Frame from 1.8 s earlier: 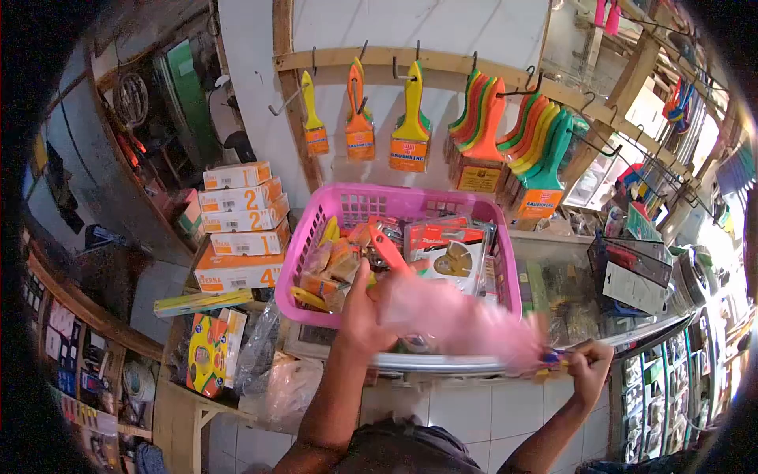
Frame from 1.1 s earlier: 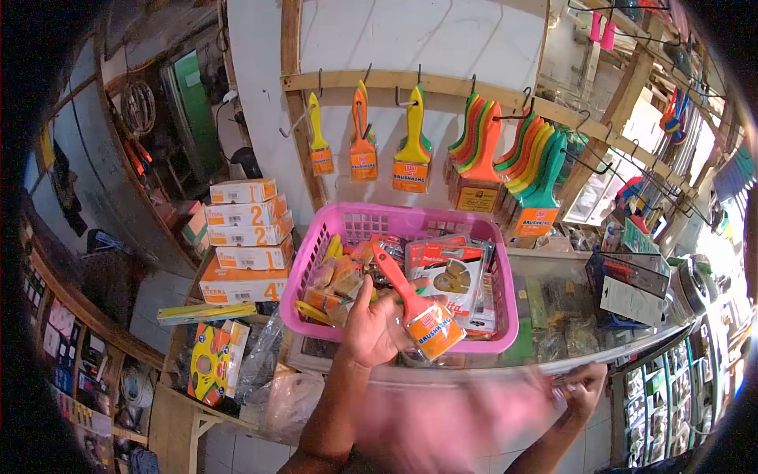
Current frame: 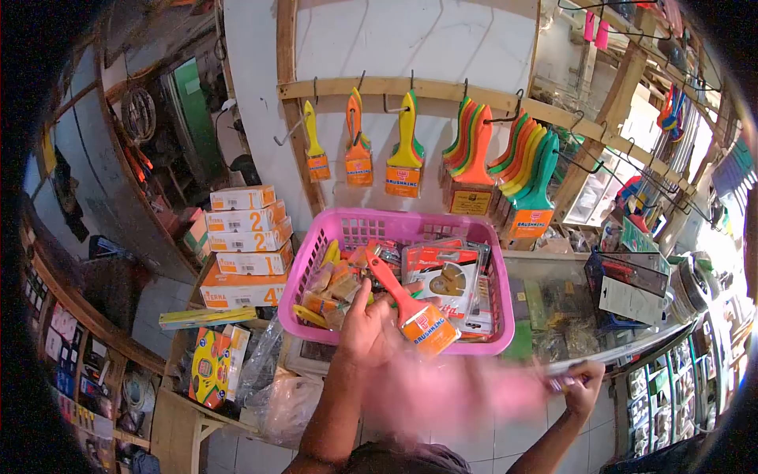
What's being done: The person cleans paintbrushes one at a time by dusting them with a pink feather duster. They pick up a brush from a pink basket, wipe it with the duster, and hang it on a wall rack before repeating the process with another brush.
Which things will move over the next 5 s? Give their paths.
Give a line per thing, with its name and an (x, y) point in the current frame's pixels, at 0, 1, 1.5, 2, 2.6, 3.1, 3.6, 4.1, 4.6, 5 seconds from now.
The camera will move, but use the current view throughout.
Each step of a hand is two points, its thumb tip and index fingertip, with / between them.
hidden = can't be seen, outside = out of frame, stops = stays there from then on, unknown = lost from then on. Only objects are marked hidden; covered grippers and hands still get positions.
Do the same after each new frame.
pink feather duster: (456, 393) (409, 326) (426, 290) (395, 294) (428, 278) (416, 292) (365, 365) (428, 281) (432, 296) (412, 403)
wide orange paintbrush: (410, 306) (387, 304) (375, 303) (371, 318) (378, 292) (381, 311) (384, 293) (383, 296) (388, 307) (391, 306)
left hand: (362, 282)/(416, 284) (393, 297)/(407, 288) (350, 292)/(377, 274) (352, 272)/(384, 252) (343, 279)/(376, 255) (344, 274)/(379, 252) (352, 274)/(391, 258) (356, 278)/(390, 260) (355, 276)/(393, 258) (363, 279)/(412, 267)
right hand: (568, 378)/(567, 376) (518, 384)/(499, 382) (477, 391)/(475, 379) (466, 386)/(469, 371) (474, 383)/(479, 370) (494, 381)/(497, 372) (482, 390)/(486, 381) (487, 378)/(490, 366) (527, 379)/(515, 377) (542, 375)/(525, 370)

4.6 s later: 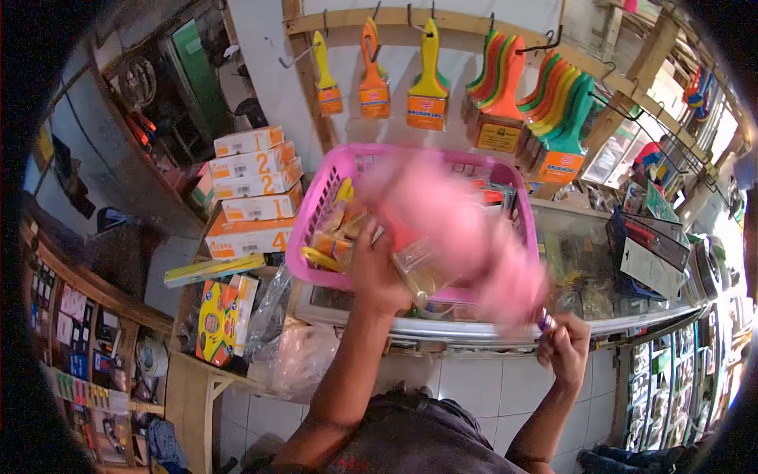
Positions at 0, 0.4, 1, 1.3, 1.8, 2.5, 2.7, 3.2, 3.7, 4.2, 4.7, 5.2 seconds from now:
pink feather duster: (456, 237) (431, 357) (508, 269) (498, 250) (563, 265) (575, 308) stops
wide orange paintbrush: (409, 246) (411, 246) (410, 219) (417, 270) (434, 244) (434, 208) (442, 167) (431, 90) (411, 90) (394, 75) (444, 108) (428, 87)
left hand: (372, 212)/(415, 191) (381, 214)/(436, 202) (375, 217)/(430, 205) (392, 229)/(433, 214) (428, 230)/(434, 210) (438, 194)/(435, 171) (448, 145)/(439, 123) (410, 139)/(406, 124) (381, 130)/(393, 129) (365, 123)/(379, 120) (440, 155)/(435, 152) (386, 132)/(389, 122)
right hand: (554, 337)/(540, 334) (569, 335)/(551, 327) (582, 323)/(563, 325) (596, 332)/(578, 323) (594, 327)/(596, 320) (512, 288)/(524, 247) (462, 216)/(464, 181) (441, 123)/(442, 113) (421, 106)/(424, 120) (406, 89)/(411, 107) (458, 126)/(460, 125) (435, 99)/(443, 98)

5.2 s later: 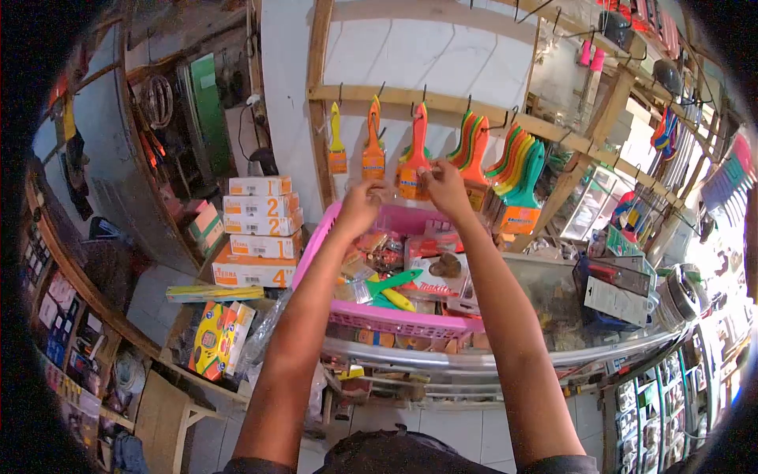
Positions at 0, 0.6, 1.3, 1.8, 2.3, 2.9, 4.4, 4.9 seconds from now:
pink feather duster: (523, 312) (523, 312) (523, 312) (523, 312) (516, 306) (561, 255) (324, 347) (329, 369)
narrower orange paintbrush: hidden hidden hidden (448, 245) (399, 254) (416, 262) (335, 280) (345, 289)
left hand: (381, 192)/(384, 184) (351, 243)/(364, 225) (375, 244)/(385, 230) (398, 265)/(390, 240) (396, 267)/(415, 251) (391, 260)/(427, 257) (316, 269)/(342, 253) (322, 271)/(349, 252)
right hand: (421, 167)/(427, 166) (420, 190)/(434, 175) (379, 237)/(394, 230) (470, 266)/(477, 263) (533, 320)/(538, 313) (532, 346)/(531, 342) (419, 364)/(421, 349) (423, 380)/(422, 364)

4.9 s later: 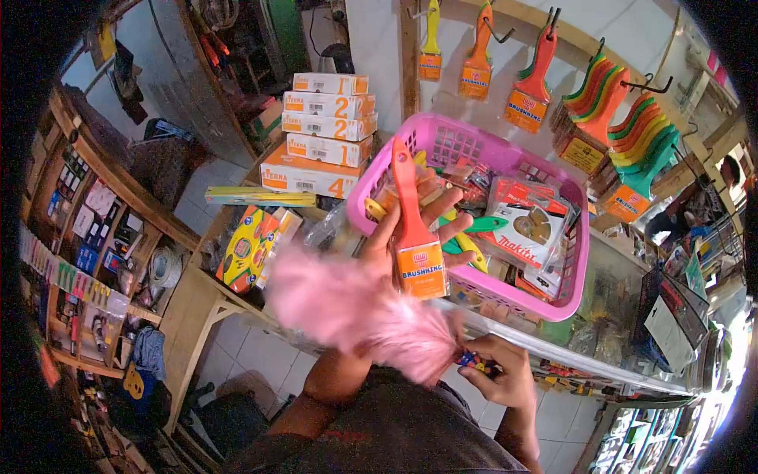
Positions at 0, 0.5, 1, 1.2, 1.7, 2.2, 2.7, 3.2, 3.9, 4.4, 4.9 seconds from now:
pink feather duster: (367, 318) (407, 265) (412, 282) (485, 230) (490, 246) (522, 221) (583, 215) (456, 253) (541, 223) (567, 232) (544, 217)
narrower orange paintbrush: (413, 230) (395, 196) (412, 207) (414, 210) (442, 184) (464, 163) (507, 214) (509, 212) (503, 209) (495, 214) (495, 213)
left hand: (388, 200)/(430, 182) (375, 209)/(408, 185) (386, 208)/(421, 185) (404, 212)/(426, 186) (440, 185)/(467, 167) (471, 180)/(493, 174) (498, 189)/(531, 199) (497, 189)/(534, 196) (484, 183)/(526, 188) (469, 181)/(517, 183) (480, 191)/(523, 195)
right hand: (470, 362)/(476, 341) (494, 358)/(502, 343) (495, 369)/(501, 348) (508, 365)/(514, 353) (534, 345)/(545, 326) (532, 332)/(544, 315) (533, 355)/(546, 332) (522, 358)/(530, 335) (526, 355)/(539, 332) (532, 358)/(546, 337) (534, 356)/(545, 342)

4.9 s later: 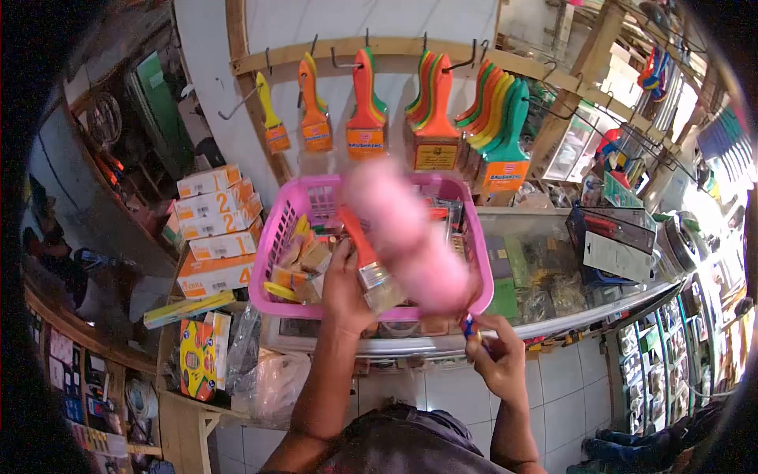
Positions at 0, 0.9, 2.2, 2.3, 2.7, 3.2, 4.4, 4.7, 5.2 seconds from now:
pink feather duster: (409, 237) (439, 234) (391, 286) (419, 249) (365, 347) (369, 354) (378, 286) (470, 232) (407, 267)
narrower orange paintbrush: (365, 254) (364, 251) (352, 223) (368, 259) (369, 260) (373, 260) (364, 225) (373, 260) (372, 251)
left hand: (344, 241)/(384, 225) (353, 240)/(372, 222) (345, 240)/(376, 221) (342, 244)/(372, 223) (345, 244)/(377, 225) (350, 241)/(377, 225) (354, 237)/(385, 225) (353, 237)/(384, 228) (360, 242)/(385, 230)
right hand: (464, 357)/(468, 340) (486, 351)/(493, 331) (478, 357)/(480, 336) (478, 361)/(480, 339) (475, 362)/(476, 341) (481, 358)/(483, 342) (480, 351)/(484, 336) (489, 353)/(492, 342) (487, 356)/(487, 346)

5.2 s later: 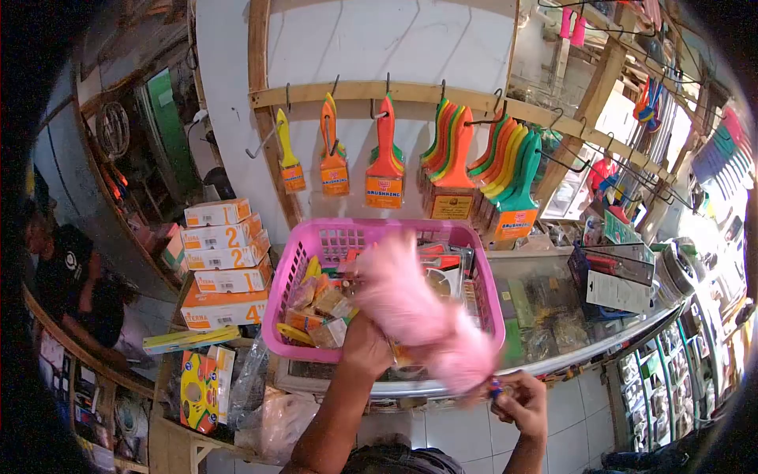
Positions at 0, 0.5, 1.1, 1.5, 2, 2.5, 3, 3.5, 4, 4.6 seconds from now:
pink feather duster: (424, 314) (399, 358) (404, 425) (425, 358) (451, 342) (459, 312) (462, 331) (430, 422) (421, 390) (429, 426)
narrower orange paintbrush: (394, 300) (393, 291) (394, 313) (393, 293) (396, 297) (396, 317) stops
right hand: (501, 394)/(500, 385) (496, 407)/(495, 388) (510, 416)/(507, 399) (515, 404)/(515, 384) (530, 396)/(530, 378) (533, 394)/(533, 379) (538, 392)/(536, 385) (529, 399)/(528, 383) (539, 384)/(537, 366) (538, 398)/(538, 378)

